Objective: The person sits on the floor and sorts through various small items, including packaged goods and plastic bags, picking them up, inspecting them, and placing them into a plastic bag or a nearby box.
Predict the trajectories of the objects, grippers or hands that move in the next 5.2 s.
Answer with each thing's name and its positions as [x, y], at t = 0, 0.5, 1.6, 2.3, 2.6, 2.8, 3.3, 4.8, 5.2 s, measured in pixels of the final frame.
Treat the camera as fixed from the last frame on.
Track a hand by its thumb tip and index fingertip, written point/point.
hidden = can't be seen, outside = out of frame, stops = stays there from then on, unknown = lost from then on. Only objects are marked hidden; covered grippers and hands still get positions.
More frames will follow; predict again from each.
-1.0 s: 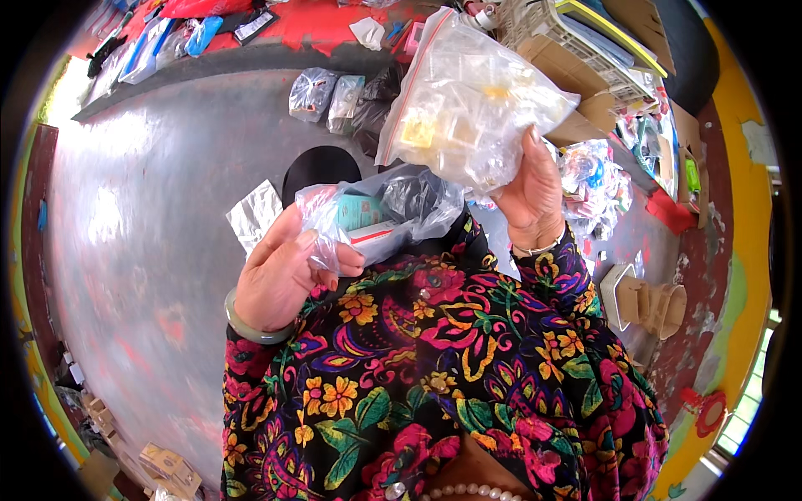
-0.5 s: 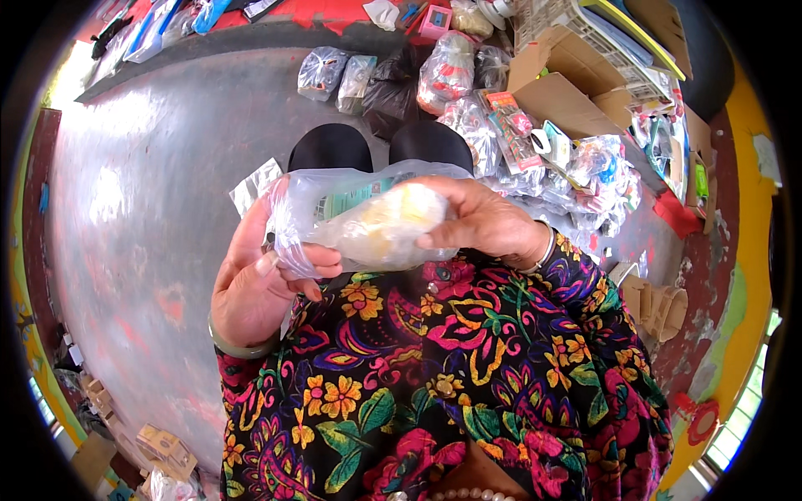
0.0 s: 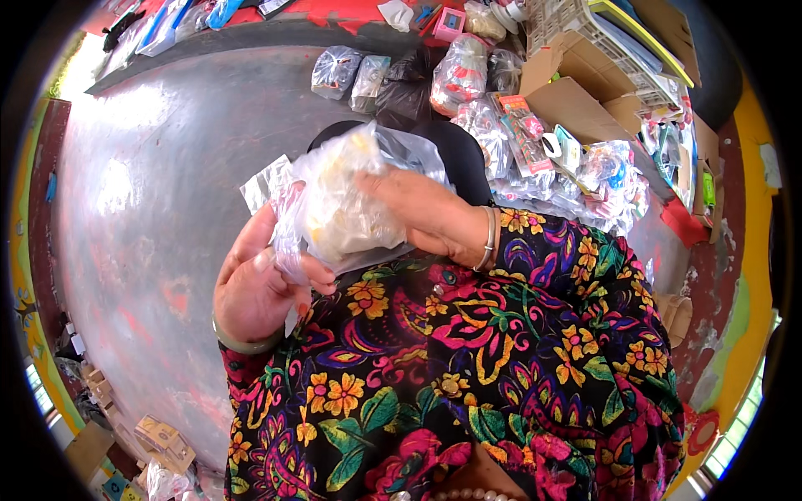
translucent plastic bag of small goods: [382, 188] [360, 204] [407, 201] [415, 208] [410, 200] [412, 192] [401, 190] [412, 185] [410, 186]
zip bag of small clear and yellow cases: [347, 200] [353, 213] [398, 212] [406, 207] [401, 199] [403, 194] [390, 192] [398, 182] [398, 186]
left hand: [259, 251]/[291, 196] [220, 244]/[252, 193] [283, 247]/[312, 196] [292, 233]/[298, 240] [285, 218]/[293, 237] [292, 212]/[301, 228] [313, 224]/[302, 233] [299, 200]/[305, 213] [301, 195]/[306, 208]
right hand: [359, 178]/[347, 186] [444, 213]/[473, 211] [424, 244]/[417, 230] [556, 183]/[554, 187] [619, 104]/[614, 99] [600, 78]/[593, 70] [556, 87]/[546, 81] [594, 84]/[590, 85] [590, 124]/[590, 124]

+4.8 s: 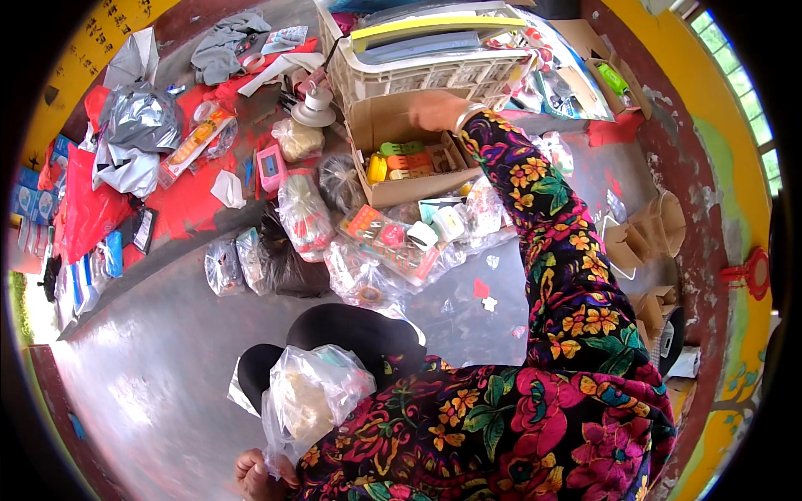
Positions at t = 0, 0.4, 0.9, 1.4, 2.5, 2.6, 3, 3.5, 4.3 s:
translucent plastic bag of small goods: [313, 395] [314, 394] [316, 394] [317, 395] [305, 411] [303, 417] [293, 424] [295, 422] [288, 439]
zip bag of small clear and yellow cases: [302, 401] [306, 402] [308, 404] [309, 405] [295, 418] [295, 424] [285, 428] [282, 432] [279, 447]
pink carded package with white back: hidden hidden hidden [440, 128] [359, 372] [408, 433] [314, 433] [318, 428] [293, 441]
left hand: [250, 466]/[261, 464] [249, 460]/[260, 459] [252, 462]/[265, 461] [255, 463]/[266, 456] [253, 462]/[265, 431] [257, 465]/[266, 426] [262, 476]/[267, 431] [266, 473]/[274, 423] [249, 480]/[260, 433]
right hand: [420, 121]/[418, 124] [453, 150]/[454, 148] [448, 144]/[451, 146] [460, 120]/[459, 129] [378, 370]/[367, 374] [371, 429]/[360, 424] [354, 418]/[338, 418] [356, 429]/[343, 425] [322, 445]/[303, 439]

